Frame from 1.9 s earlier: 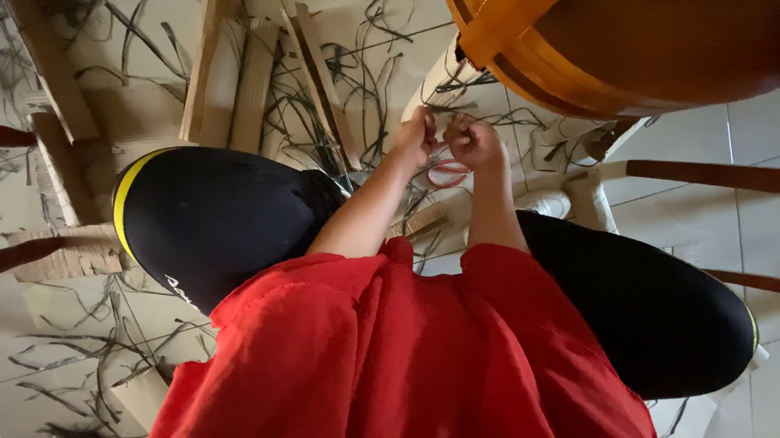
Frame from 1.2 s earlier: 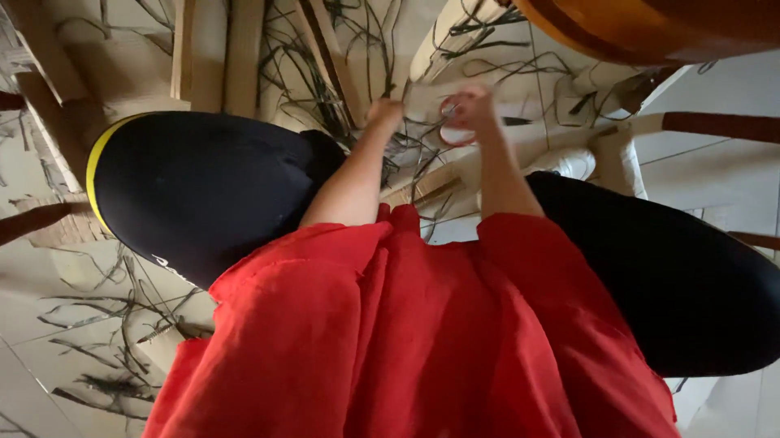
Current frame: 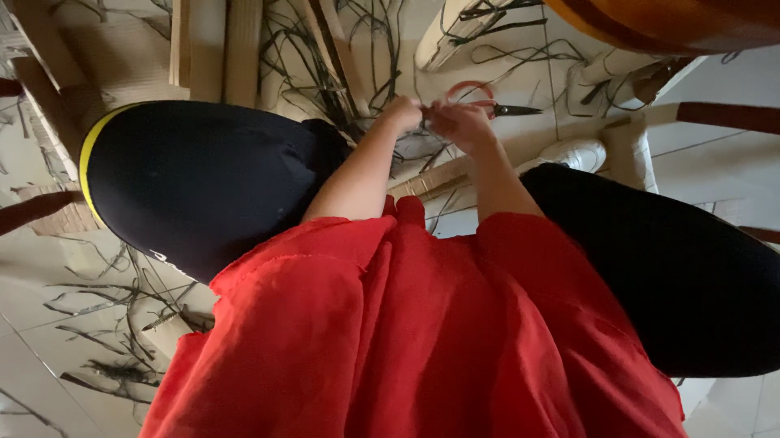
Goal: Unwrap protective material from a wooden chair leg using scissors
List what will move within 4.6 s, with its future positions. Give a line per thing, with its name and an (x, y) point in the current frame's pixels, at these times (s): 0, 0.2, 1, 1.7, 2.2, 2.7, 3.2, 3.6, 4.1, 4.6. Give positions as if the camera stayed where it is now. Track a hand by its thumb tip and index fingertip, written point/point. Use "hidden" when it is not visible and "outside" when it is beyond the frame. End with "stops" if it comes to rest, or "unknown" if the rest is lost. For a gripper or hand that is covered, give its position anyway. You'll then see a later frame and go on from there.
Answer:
black plastic string: (425, 114) (427, 112) (451, 90) (415, 102) (431, 109) (457, 76) (466, 51) (462, 53) (443, 92) (454, 58)
left hand: (417, 119)/(420, 111) (419, 121)/(422, 111) (437, 112)/(436, 114) (392, 57)/(404, 61) (431, 115)/(431, 122) (398, 73)/(404, 86) (438, 20)/outside (434, 48)/(439, 27) (415, 78)/(419, 86) (412, 43)/(414, 40)
right hand: (440, 114)/(444, 112) (448, 99)/(460, 107) (469, 92)/(455, 75) (478, 129)/(483, 133) (439, 116)/(433, 97) (553, 60)/(546, 75) (514, 32)/(515, 35) (480, 56)/(478, 49) (445, 114)/(453, 96) (490, 53)/(481, 68)

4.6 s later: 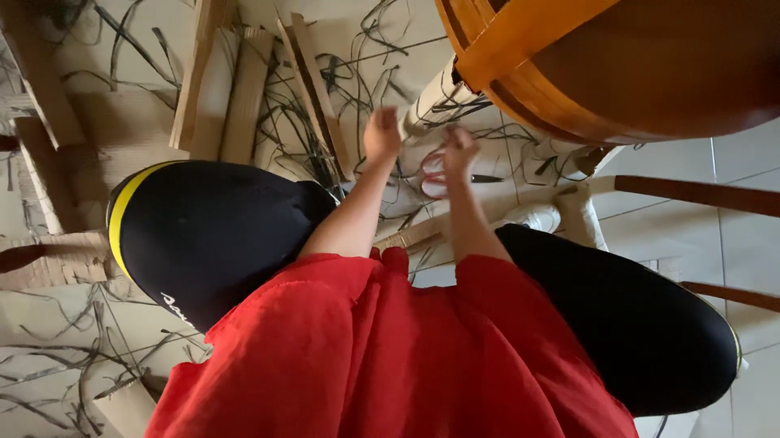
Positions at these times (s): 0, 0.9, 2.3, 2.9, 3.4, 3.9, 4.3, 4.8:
black plastic string: (427, 125) (426, 129) (404, 159) (406, 149) (404, 148) (411, 148) (405, 155) (413, 149)
left hand: (391, 112)/(393, 110) (404, 114)/(410, 105) (408, 160)/(410, 149) (404, 151)/(402, 146) (409, 146)/(403, 148) (410, 143)/(405, 153) (399, 150)/(400, 154) (395, 147)/(403, 150)
right hand: (456, 123)/(449, 134) (441, 135)/(440, 130) (387, 183)/(385, 187) (406, 151)/(409, 150) (411, 139)/(413, 144) (411, 138)/(410, 144) (414, 164)/(418, 173) (428, 160)/(424, 165)

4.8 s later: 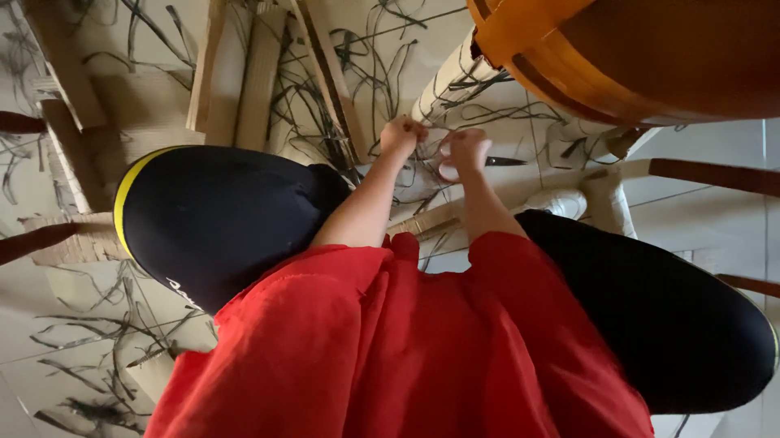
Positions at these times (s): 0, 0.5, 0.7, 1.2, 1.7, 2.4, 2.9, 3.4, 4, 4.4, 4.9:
black plastic string: (435, 130) (433, 122) (434, 125) (441, 126) (438, 126) (443, 125) (443, 123) (443, 120) (448, 121) (439, 134) (450, 136)
left hand: (416, 128)/(425, 131) (395, 109)/(398, 104) (405, 117)/(412, 118) (433, 123)/(433, 130) (436, 127)/(432, 130) (437, 130)/(432, 139) (439, 133)/(429, 139) (434, 126)/(430, 130) (427, 132)/(426, 140) (438, 127)/(431, 135) (435, 126)/(433, 130)
right hand: (451, 142)/(446, 147) (448, 141)/(445, 142) (459, 124)/(454, 132) (454, 123)/(456, 131) (440, 128)/(443, 128) (451, 120)/(453, 122) (449, 122)/(449, 126) (451, 131)/(445, 129) (460, 120)/(459, 132) (439, 135)/(439, 134) (468, 149)/(467, 149)

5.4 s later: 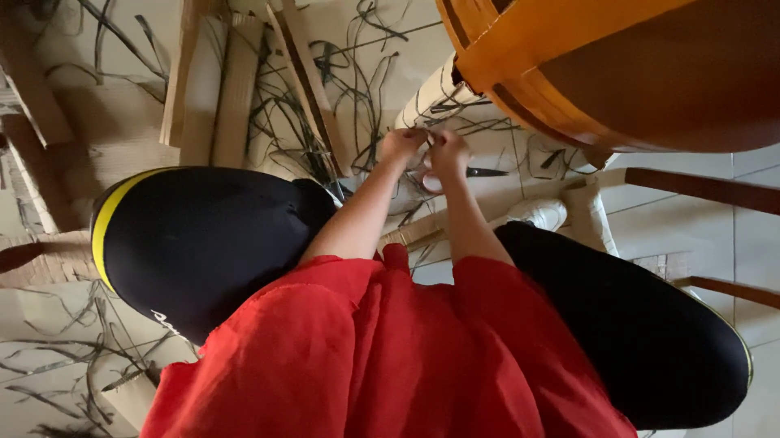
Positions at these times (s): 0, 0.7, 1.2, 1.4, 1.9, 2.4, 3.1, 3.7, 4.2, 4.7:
black plastic string: (429, 134) (426, 134) (427, 134) (424, 133) (424, 132) (427, 129) (424, 128) (429, 128) (429, 116) (421, 135)
left hand: (425, 134)/(420, 137) (425, 129)/(418, 130) (426, 135)/(420, 139) (425, 135)/(418, 140) (421, 133)/(417, 142) (423, 132)/(422, 130) (422, 130)/(417, 134) (419, 124)/(421, 134) (406, 125)/(407, 123) (424, 134)/(420, 143)
right hand: (436, 142)/(435, 140) (429, 138)/(429, 141) (430, 133)/(431, 132) (426, 133)/(428, 132) (426, 128)/(428, 127) (436, 127)/(435, 124) (427, 125)/(430, 130) (436, 125)/(443, 125) (449, 120)/(457, 114) (430, 142)/(427, 135)

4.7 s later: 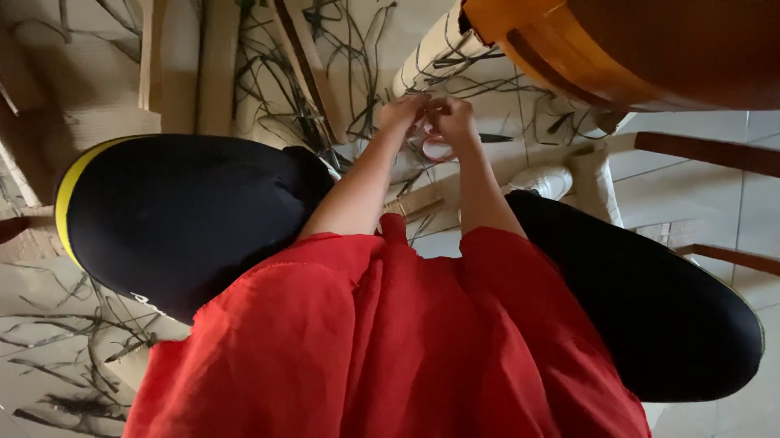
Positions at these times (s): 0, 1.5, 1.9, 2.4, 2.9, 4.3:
left hand: (429, 104)/(424, 114) (390, 141)/(389, 128) (396, 157)/(403, 154) (401, 156)/(402, 149) (409, 111)/(404, 103) (386, 133)/(364, 104)
right hand: (435, 112)/(431, 104) (426, 140)/(426, 143) (423, 169)/(431, 173) (416, 161)/(420, 157) (422, 124)/(418, 117) (442, 177)/(448, 176)

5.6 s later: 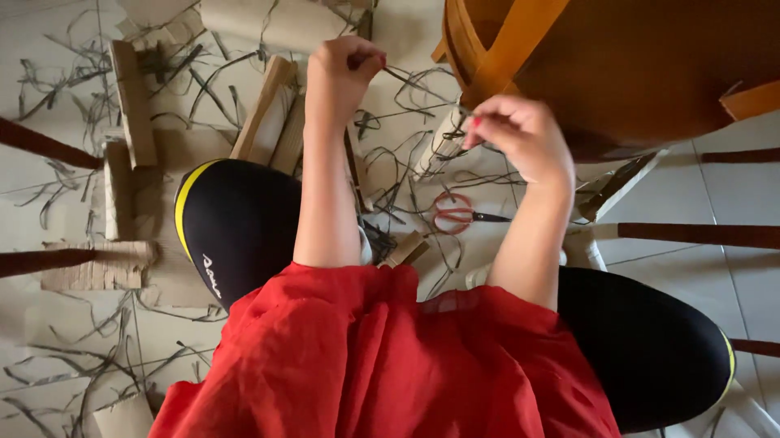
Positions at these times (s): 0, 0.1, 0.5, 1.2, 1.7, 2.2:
black plastic string: (427, 90) (434, 82) (456, 81) (517, 132) (513, 115) (503, 139)
left hand: (382, 60)/(381, 51) (376, 58)/(376, 48) (415, 70)/(417, 66) (504, 121)/(492, 152) (480, 102)/(481, 96) (457, 62)/(469, 90)
right hand: (473, 125)/(470, 125) (499, 114)/(494, 110) (552, 95)/(540, 94) (597, 98)/(586, 90) (561, 110)/(551, 104) (566, 122)/(550, 115)

